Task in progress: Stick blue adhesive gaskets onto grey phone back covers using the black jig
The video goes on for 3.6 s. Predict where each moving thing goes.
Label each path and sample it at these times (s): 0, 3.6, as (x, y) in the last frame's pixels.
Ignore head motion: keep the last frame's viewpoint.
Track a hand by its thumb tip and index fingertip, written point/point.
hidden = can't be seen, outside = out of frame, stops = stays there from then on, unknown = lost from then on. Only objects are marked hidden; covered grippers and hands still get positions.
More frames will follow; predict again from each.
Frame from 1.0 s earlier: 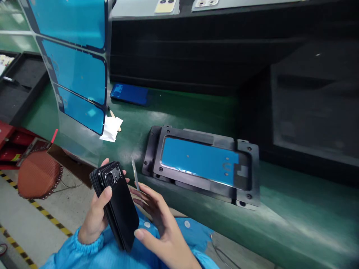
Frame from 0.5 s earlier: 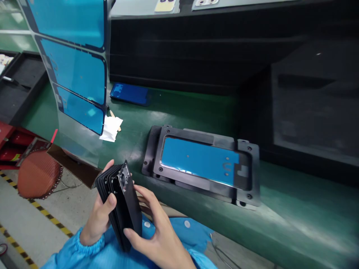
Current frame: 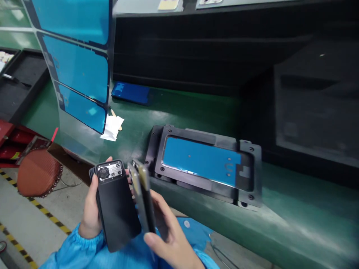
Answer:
stack of black phone back covers: (116, 205) (104, 219)
left hand: (99, 172)/(111, 160) (104, 172)/(121, 184)

